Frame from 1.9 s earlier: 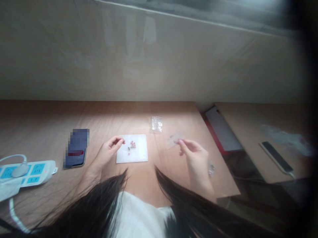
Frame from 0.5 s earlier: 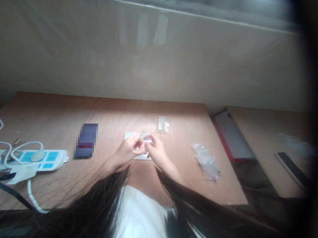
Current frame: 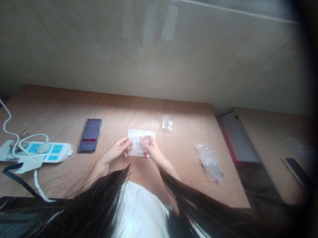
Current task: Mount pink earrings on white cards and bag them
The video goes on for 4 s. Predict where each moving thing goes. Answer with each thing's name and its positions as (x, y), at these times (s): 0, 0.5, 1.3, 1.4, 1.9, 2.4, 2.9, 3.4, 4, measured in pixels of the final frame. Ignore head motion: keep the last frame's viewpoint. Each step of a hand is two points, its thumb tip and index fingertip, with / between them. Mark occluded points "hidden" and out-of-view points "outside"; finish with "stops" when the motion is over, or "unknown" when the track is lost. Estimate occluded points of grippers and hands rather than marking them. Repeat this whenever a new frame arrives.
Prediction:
small clear zip bag: (138, 145) (125, 145) (125, 144) (125, 144) (125, 144) (126, 143) stops
left hand: (132, 140)/(132, 145) (119, 141)/(118, 145) (118, 141)/(116, 145) (118, 141)/(116, 145) (118, 140)/(117, 146) (120, 140)/(120, 145) (123, 142)/(120, 149) (125, 143)/(121, 148) (127, 142)/(126, 146)
right hand: (142, 142)/(144, 140) (132, 146)/(133, 147) (134, 147)/(135, 149) stops

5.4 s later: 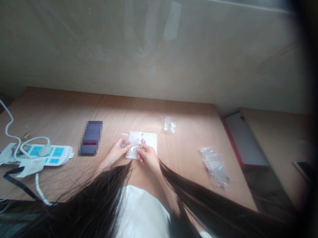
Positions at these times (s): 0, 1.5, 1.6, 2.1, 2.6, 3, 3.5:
small clear zip bag: (132, 142) (144, 142) (143, 144) (142, 148) (142, 149) stops
left hand: (133, 145)/(128, 144) (117, 132)/(119, 130) (124, 132)/(126, 129) (138, 142)/(138, 143) (137, 143)/(138, 143) (140, 144)/(140, 146) (143, 145)/(142, 148)
right hand: (137, 149)/(139, 151) (152, 143)/(153, 145) stops

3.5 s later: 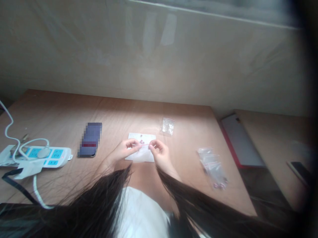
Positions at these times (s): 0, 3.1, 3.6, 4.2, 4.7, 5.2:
small clear zip bag: (143, 150) (168, 128) stops
small clear zip bag: hidden (208, 161) (207, 157) (193, 161) (142, 155) (140, 156)
left hand: (142, 146)/(141, 148) (119, 145)/(121, 147) (121, 143)/(123, 145) (124, 144)/(125, 147) (142, 154)/(139, 161) (135, 155)/(129, 162)
right hand: (149, 145)/(150, 148) (209, 165)/(211, 167) (206, 158)/(208, 161) (193, 155)/(193, 157) (142, 155)/(143, 161) (146, 154)/(148, 158)

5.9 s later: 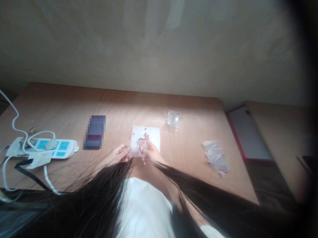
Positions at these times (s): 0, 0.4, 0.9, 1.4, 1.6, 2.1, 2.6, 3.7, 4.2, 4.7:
small clear zip bag: (137, 148) (130, 144) (129, 144) (130, 144) (131, 144) (131, 142) (131, 142) (144, 151) (145, 154) (148, 157)
left hand: (129, 147)/(129, 150) (125, 145)/(123, 148) (124, 144)/(121, 148) (127, 144)/(125, 148) (129, 145)/(127, 148) (131, 142)/(128, 147) (130, 143)/(127, 146) (141, 141)/(141, 145) (143, 145)/(142, 150) (143, 144)/(141, 149)
right hand: (140, 145)/(141, 144) (139, 147)/(140, 147) (139, 148)/(141, 149) (140, 147)/(141, 149) (140, 147)/(142, 149) (141, 147)/(142, 148) (142, 146)/(143, 147) (151, 142)/(152, 145) (149, 143)/(150, 147) (150, 143)/(152, 148)

